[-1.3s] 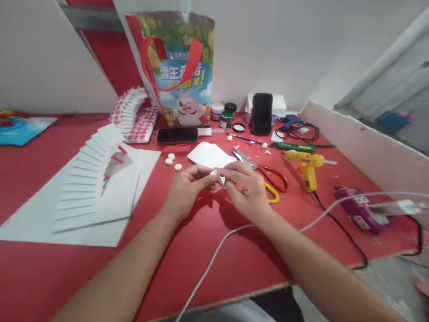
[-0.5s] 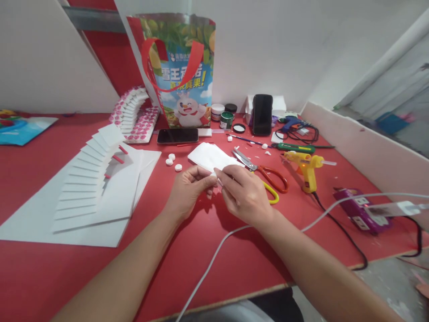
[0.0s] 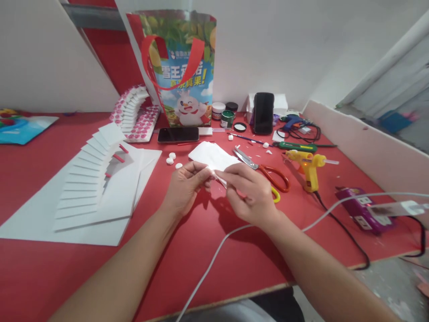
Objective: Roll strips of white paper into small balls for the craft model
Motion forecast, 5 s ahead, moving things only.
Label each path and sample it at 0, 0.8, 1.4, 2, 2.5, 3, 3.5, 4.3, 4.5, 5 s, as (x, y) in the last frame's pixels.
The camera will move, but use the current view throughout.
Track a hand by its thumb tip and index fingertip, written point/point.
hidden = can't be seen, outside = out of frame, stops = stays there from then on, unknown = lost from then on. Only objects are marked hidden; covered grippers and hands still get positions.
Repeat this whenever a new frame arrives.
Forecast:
small rolled white paper ball: (211, 172) (217, 179) (218, 174) (220, 173) (218, 173) (219, 173) (217, 176) (219, 174) (219, 173) (215, 173)
left hand: (216, 169)/(209, 171) (226, 183)/(222, 178) (224, 179)/(220, 173) (220, 180)/(224, 170) (218, 174)/(222, 172) (217, 175)/(223, 173) (217, 174)/(221, 177) (220, 177)/(223, 173) (223, 179)/(223, 171) (220, 176)/(222, 172)
right hand: (230, 184)/(213, 175) (219, 177)/(219, 175) (229, 164)/(224, 170) (220, 173)/(221, 174) (218, 174)/(220, 173) (219, 174)/(220, 175) (216, 177)/(219, 178) (218, 175)/(222, 175) (222, 175)/(221, 172) (224, 178)/(217, 176)

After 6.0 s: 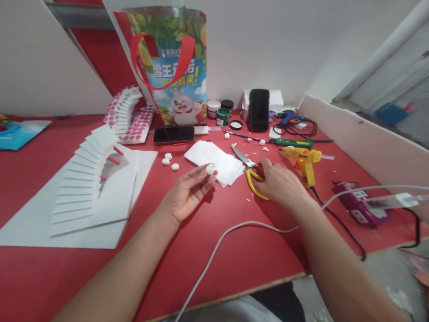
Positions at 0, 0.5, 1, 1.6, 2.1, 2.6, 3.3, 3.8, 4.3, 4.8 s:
scissors with red and yellow handles: (253, 166) (252, 171) (237, 183) (236, 183) (235, 182) (241, 176) (249, 169) (245, 174) (236, 180) (235, 181)
left hand: (207, 172)/(210, 165) (204, 168)/(204, 165) (214, 173)/(210, 164) (217, 171)/(212, 167) (217, 170)/(211, 166) (217, 168)/(213, 163) (213, 170)/(215, 163) stops
right hand: (257, 177)/(262, 172) (239, 188)/(249, 168) (225, 205)/(236, 180) (221, 201)/(236, 183) (223, 195)/(232, 181) (227, 183)/(238, 179) (236, 174)/(247, 170) (230, 185)/(240, 171) (221, 199)/(231, 175) (220, 201)/(231, 176)

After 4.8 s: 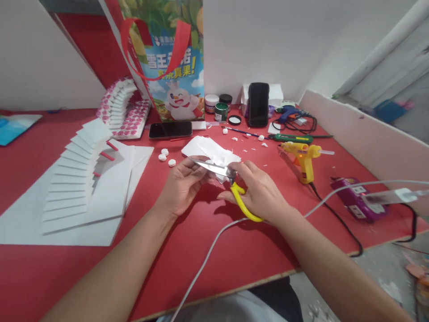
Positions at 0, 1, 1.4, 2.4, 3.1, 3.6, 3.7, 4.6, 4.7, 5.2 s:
scissors with red and yellow handles: (232, 176) (249, 163) (246, 165) (232, 176) (232, 176) (245, 165) (244, 166) (232, 177) stops
left hand: (211, 168)/(209, 160) (208, 165)/(204, 158) (209, 165)/(208, 158) (213, 168)/(208, 159) (211, 166)/(205, 160) (205, 165)/(207, 158) (203, 162)/(204, 157) (210, 170)/(208, 160) stops
right hand: (217, 197)/(228, 172) (234, 170)/(247, 165) (231, 174)/(244, 165) (218, 193)/(229, 170) (220, 189)/(229, 173) (230, 173)/(242, 165) (228, 176)/(241, 165) (217, 197)/(228, 171) stops

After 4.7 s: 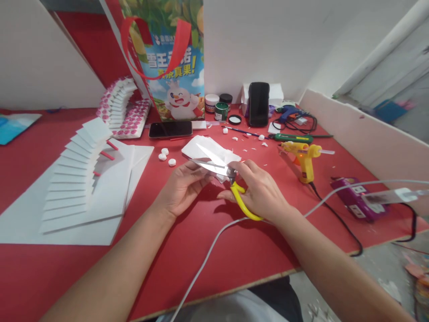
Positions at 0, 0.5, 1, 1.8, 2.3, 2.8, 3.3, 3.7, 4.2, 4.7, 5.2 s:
scissors with red and yellow handles: (232, 176) (232, 177) (244, 166) (231, 176) (231, 177) (232, 178) (259, 160) (258, 160) (260, 163) stops
right hand: (218, 196)/(229, 171) (219, 194)/(230, 172) (227, 175)/(240, 165) (216, 194)/(227, 172) (216, 195)/(227, 174) (219, 193)/(229, 174) (254, 165)/(259, 160) (251, 167)/(256, 170) (213, 166)/(211, 163) (211, 167)/(213, 167) (209, 168)/(213, 169)

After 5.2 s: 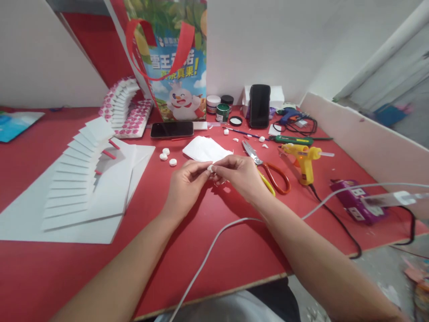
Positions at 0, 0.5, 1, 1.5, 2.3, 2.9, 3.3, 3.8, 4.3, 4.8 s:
small rolled white paper ball: (210, 168) (209, 167) (211, 170) (211, 171) (208, 167) (211, 172) (159, 149) (161, 163) stops
left hand: (215, 170)/(216, 162) (214, 170)/(215, 166) (219, 171)/(217, 167) (218, 172)/(218, 168) (211, 169)/(209, 161) (217, 171)/(213, 173) (165, 150)/(162, 147) (165, 164)/(161, 163) (166, 149)/(149, 153) (196, 164)/(197, 158)
right hand: (210, 168)/(214, 169) (207, 166)/(214, 168) (208, 170)/(216, 171) (207, 171)/(215, 172) (225, 148)/(221, 152) (208, 174)/(209, 170) (223, 154)/(219, 154) (225, 152)/(223, 156) (227, 157)/(226, 156) (220, 169)/(223, 166)

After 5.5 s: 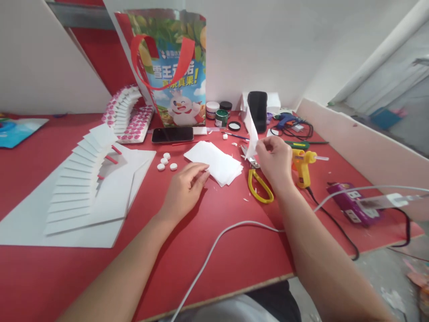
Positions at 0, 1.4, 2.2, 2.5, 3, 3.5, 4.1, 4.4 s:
white tissue paper sheet: (251, 133) (213, 156) (220, 184) (215, 183) (221, 186) (221, 188) (218, 181) (222, 184)
left hand: (211, 173)/(212, 169) (175, 146)/(194, 150) (199, 163)/(199, 163) (203, 166)/(201, 162) (191, 164)/(197, 164) (210, 178)/(206, 164) (208, 173)/(211, 168) (201, 175)/(208, 176)
right hand: (260, 144)/(258, 148) (232, 149)/(232, 150) (216, 170)/(225, 169) (216, 174)/(220, 166) (224, 171)/(217, 167) (215, 176)/(213, 175) (217, 175)/(223, 171) (231, 184)/(223, 174)

